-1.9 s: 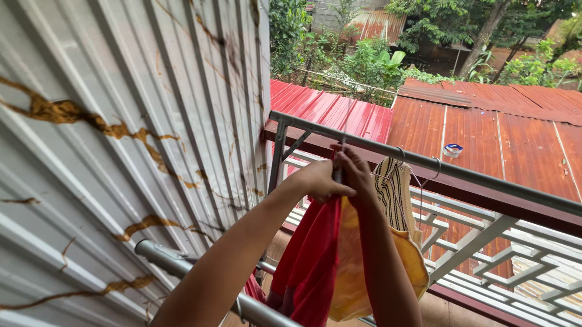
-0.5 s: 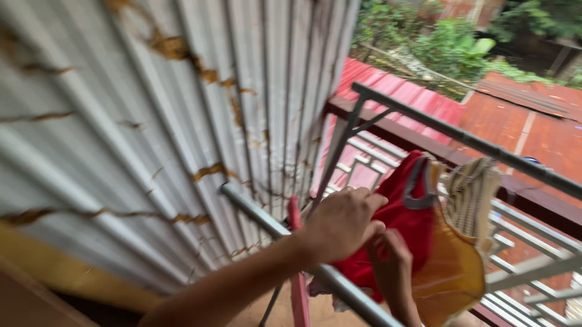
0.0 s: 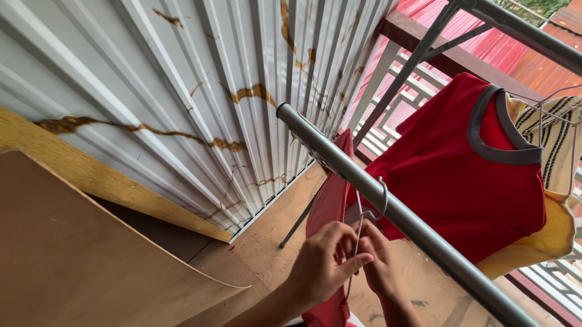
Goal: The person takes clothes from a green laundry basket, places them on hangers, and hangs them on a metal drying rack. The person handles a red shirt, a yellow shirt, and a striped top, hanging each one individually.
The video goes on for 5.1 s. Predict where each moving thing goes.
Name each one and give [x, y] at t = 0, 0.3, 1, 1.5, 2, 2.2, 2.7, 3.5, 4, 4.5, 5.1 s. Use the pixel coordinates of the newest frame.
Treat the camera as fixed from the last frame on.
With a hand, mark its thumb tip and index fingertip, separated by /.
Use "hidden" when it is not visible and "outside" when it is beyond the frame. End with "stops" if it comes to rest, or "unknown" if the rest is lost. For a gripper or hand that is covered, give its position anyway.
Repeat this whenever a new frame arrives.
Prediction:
red shirt on hanger: [464, 177] [464, 177] [464, 177] [464, 177] [464, 177] [464, 177] [462, 207] [470, 194] [497, 207] [529, 214] [470, 211]
coral pink garment on hanger: [327, 218] [331, 222] [343, 270] [413, 181] [407, 182] [409, 174] [392, 196] [446, 174] [463, 187] [446, 185] [478, 146]
yellow shirt on hanger: [537, 241] [537, 241] [537, 241] [537, 241] [537, 241] [537, 241] [537, 241] outside outside outside [534, 206]
striped top on hanger: [555, 145] [555, 145] [555, 145] [555, 145] [555, 145] [555, 145] [555, 145] outside outside outside [562, 232]
left hand: [372, 257]/[353, 244] [367, 266]/[354, 250] [368, 287]/[355, 240] [426, 212]/[421, 172] [415, 189]/[419, 170] [408, 195]/[397, 159] [403, 183]/[406, 174] [424, 177]/[437, 158] [443, 206]/[451, 194] [427, 241]/[417, 232] [503, 166]/[505, 165]
right hand: [368, 233]/[352, 239] [359, 243]/[355, 246] [387, 219]/[378, 219] [487, 96]/[478, 100] [472, 102]/[461, 102] [474, 132]/[462, 129] [406, 198]/[406, 194] [420, 221]/[439, 202] [460, 235]/[499, 226] [502, 248]/[526, 243] [512, 205]/[569, 191]

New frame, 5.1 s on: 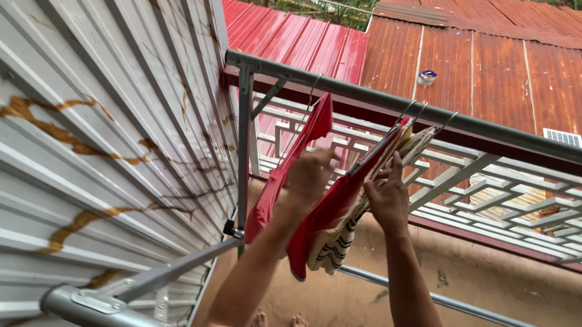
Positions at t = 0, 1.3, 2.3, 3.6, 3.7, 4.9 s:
red shirt on hanger: [335, 204] [290, 173] [316, 161] [297, 181] stops
yellow shirt on hanger: [350, 213] [350, 213] [350, 213] [350, 213] [350, 213] [346, 175]
striped top on hanger: [364, 209] [362, 175] [373, 205] [377, 217] [378, 211] [356, 213]
left hand: [339, 155]/[341, 152] [264, 143]/[261, 146] [325, 180]/[319, 160] [320, 186]/[300, 159] [334, 183]/[317, 159] [348, 216]/[352, 203]
right hand: [369, 180]/[399, 150] [371, 165]/[393, 152] [371, 173]/[383, 156] [378, 178]/[393, 175] [390, 179]/[412, 175] [380, 188]/[390, 178]

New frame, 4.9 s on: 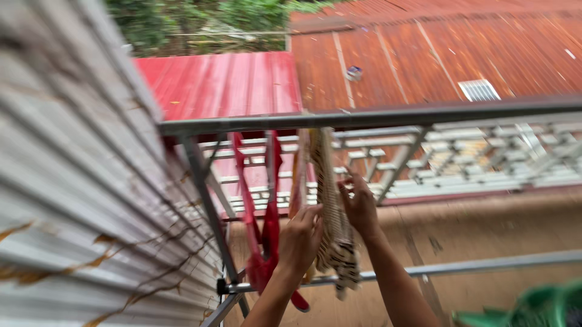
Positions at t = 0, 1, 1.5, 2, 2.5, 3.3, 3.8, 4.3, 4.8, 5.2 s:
yellow shirt on hanger: [300, 186] hidden hidden hidden [319, 239] stops
striped top on hanger: [332, 209] [249, 181] stops
mauve garment: hidden outside outside outside outside [518, 324] outside outside outside outside
left hand: [321, 219]/[319, 206] outside outside outside outside outside outside outside [557, 269]/[540, 263] outside
right hand: [341, 181]/[347, 168] outside outside outside outside outside outside outside outside outside

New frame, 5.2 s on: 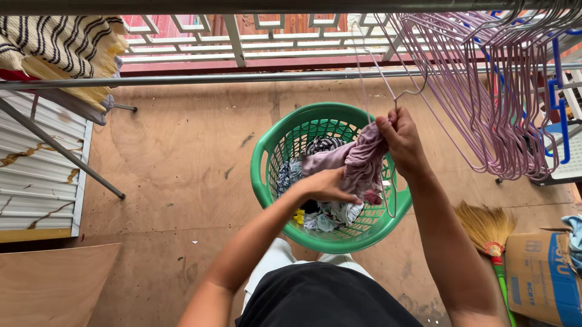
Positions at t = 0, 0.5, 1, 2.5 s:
pink wire hanger: [382, 114] [393, 99] [365, 121] [367, 166]
mauve garment: [355, 163] [341, 153] [317, 172] [309, 163]
left hand: [356, 201]/[351, 170] [324, 175]/[326, 173] [349, 128]/[343, 131] [302, 114]/[298, 112]
right hand: [381, 118]/[390, 121] [387, 110]/[399, 113] [345, 152]/[369, 132] [376, 157]/[372, 149]

